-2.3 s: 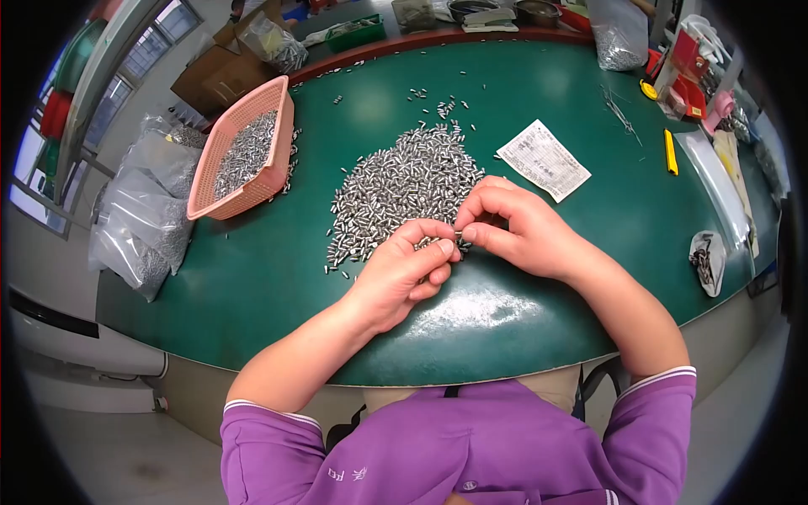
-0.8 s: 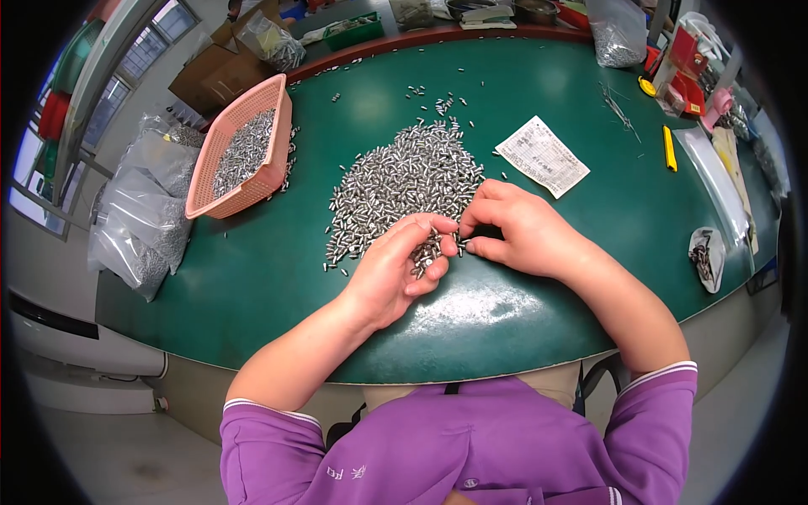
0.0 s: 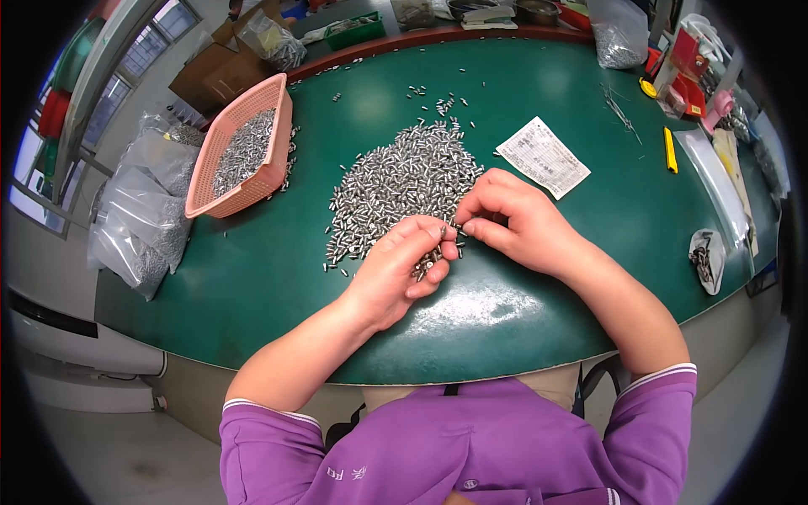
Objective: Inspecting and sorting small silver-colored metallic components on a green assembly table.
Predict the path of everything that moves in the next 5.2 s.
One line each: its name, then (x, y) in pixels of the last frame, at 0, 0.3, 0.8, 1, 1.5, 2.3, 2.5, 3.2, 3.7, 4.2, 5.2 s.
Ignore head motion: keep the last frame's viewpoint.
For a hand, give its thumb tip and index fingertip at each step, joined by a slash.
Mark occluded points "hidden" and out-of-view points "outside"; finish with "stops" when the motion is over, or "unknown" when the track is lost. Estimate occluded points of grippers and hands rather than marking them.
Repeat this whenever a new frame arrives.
handful of small silver metal components: (428, 260) (426, 259) (427, 242) (428, 261) (424, 264) (427, 254) (423, 262) (428, 253) (429, 242) (429, 253) (430, 265)
left hand: (436, 227)/(450, 230) (433, 223)/(446, 229) (447, 236)/(451, 230) (438, 228)/(448, 231) (440, 230)/(446, 229) (432, 221)/(448, 228) (442, 231)/(449, 227) (432, 224)/(445, 226) (449, 238)/(451, 227) (433, 226)/(448, 229) (445, 231)/(452, 234)
right hand: (470, 230)/(464, 218) (478, 233)/(477, 222) (461, 235)/(459, 226) (470, 222)/(467, 210) (474, 229)/(472, 221) (479, 221)/(475, 210) (470, 227)/(469, 216) (475, 229)/(471, 219) (461, 232)/(459, 225) (486, 215)/(482, 205) (471, 223)/(466, 214)

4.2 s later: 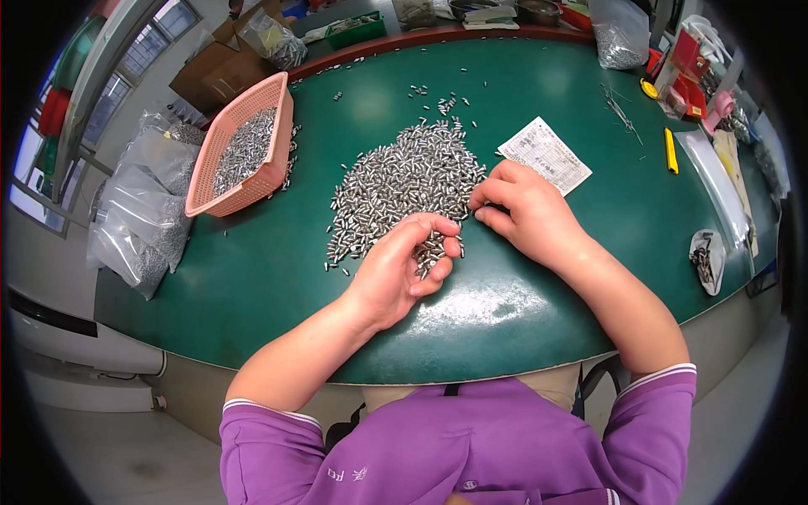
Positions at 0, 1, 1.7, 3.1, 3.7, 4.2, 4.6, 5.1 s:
handful of small silver metal components: (428, 252) (430, 264) (428, 240) (432, 259) (395, 218) (234, 134) hidden hidden
left hand: (432, 225)/(447, 228) (445, 230)/(452, 234) (448, 235)/(452, 226) (441, 229)/(453, 237) (377, 182)/(403, 191) (186, 100)/(209, 104) (222, 119)/(250, 110) (369, 174)/(395, 172)
right hand: (485, 215)/(482, 204) (470, 222)/(466, 213) (462, 231)/(461, 225) (486, 203)/(477, 193) (491, 202)/(480, 190) (491, 204)/(483, 195) (496, 189)/(489, 179) (483, 207)/(486, 199)

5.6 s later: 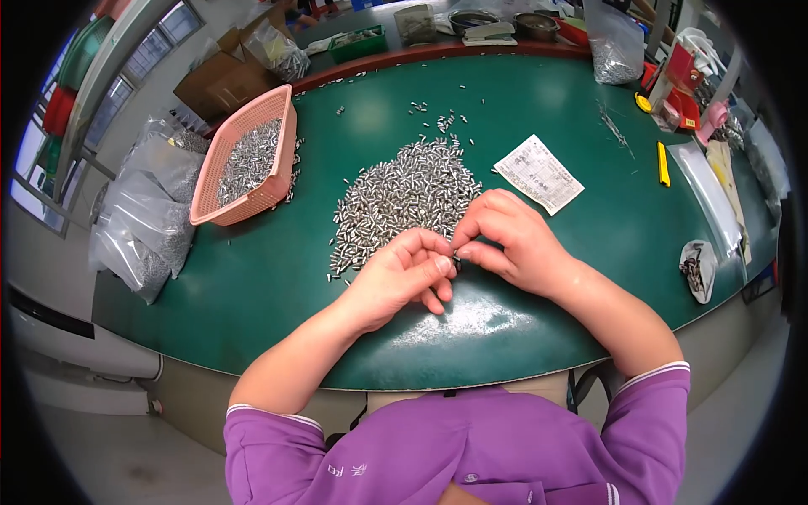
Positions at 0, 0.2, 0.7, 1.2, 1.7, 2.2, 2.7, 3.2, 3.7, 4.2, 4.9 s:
handful of small silver metal components: hidden hidden (437, 251) (437, 251) (438, 254) (437, 256) (435, 258) (438, 257) (440, 257) (437, 261) (433, 267)
left hand: (444, 255)/(449, 252) (450, 265)/(451, 262) (432, 241)/(447, 260) (433, 243)/(449, 260) (434, 248)/(448, 260) (447, 261)/(455, 259) (433, 244)/(454, 257) (445, 259)/(454, 255) (438, 250)/(452, 257) (445, 257)/(454, 257) (430, 241)/(454, 255)
right hand: (464, 252)/(465, 241) (459, 264)/(455, 252) (489, 217)/(486, 208) (482, 233)/(480, 225) (491, 225)/(489, 217) (462, 255)/(460, 248) (496, 213)/(491, 204) (467, 240)/(468, 235) (483, 221)/(477, 210) (465, 245)/(465, 237) (480, 235)/(477, 224)

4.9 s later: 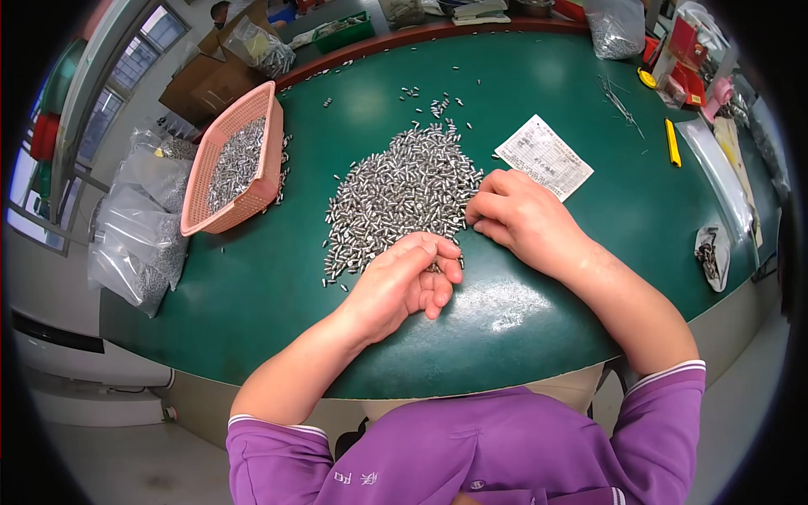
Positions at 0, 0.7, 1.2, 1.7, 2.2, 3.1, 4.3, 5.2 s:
left hand: (429, 239)/(455, 251) (446, 254)/(454, 257) (439, 257)/(453, 254) (445, 253)/(452, 254) (420, 244)/(444, 247) (440, 250)/(452, 260) stops
right hand: (483, 228)/(479, 216) (462, 253)/(459, 242) (479, 229)/(480, 222) (462, 248)/(461, 240) (474, 246)/(466, 237) (470, 244)/(465, 232) (462, 253)/(458, 244) (466, 254)/(466, 243)

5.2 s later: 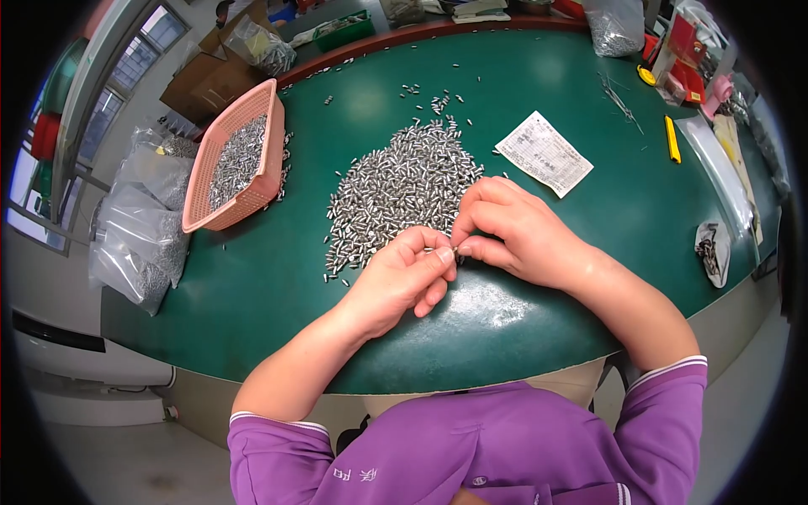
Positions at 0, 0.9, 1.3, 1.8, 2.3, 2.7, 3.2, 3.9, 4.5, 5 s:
left hand: (445, 246)/(450, 250) (427, 230)/(443, 239) (449, 252)/(456, 248) (424, 245)/(453, 233) (440, 247)/(460, 235) (414, 222)/(441, 234) (431, 236)/(443, 233) (418, 223)/(442, 233) (440, 245)/(446, 237) (428, 231)/(445, 239)

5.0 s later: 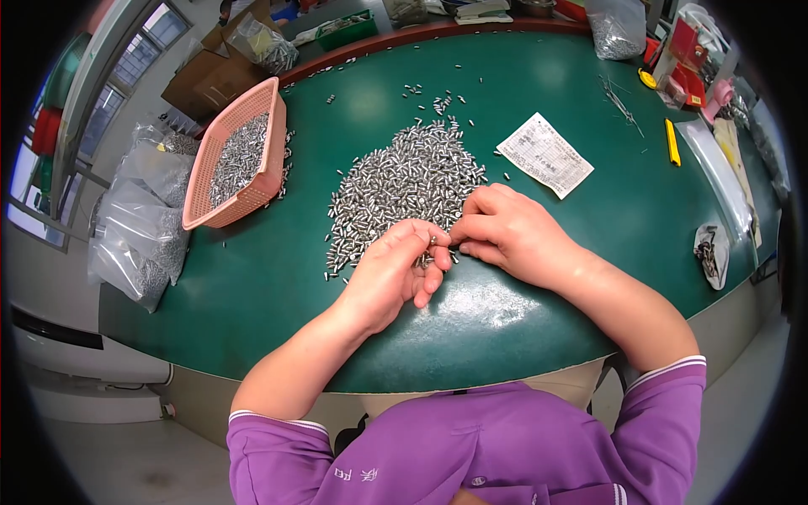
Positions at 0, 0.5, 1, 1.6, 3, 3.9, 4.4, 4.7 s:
left hand: (430, 230)/(446, 239) (441, 242)/(447, 234) (441, 240)/(450, 242) (407, 222)/(426, 225) (446, 241)/(453, 248) (436, 231)/(451, 246) (430, 222)/(442, 231) (434, 222)/(445, 233)
right hand: (469, 249)/(460, 241) (460, 247)/(458, 237) (459, 245)/(452, 234) (470, 264)/(462, 255) (463, 251)/(463, 237) (473, 224)/(469, 217) (478, 221)/(461, 199) (472, 240)/(443, 220)

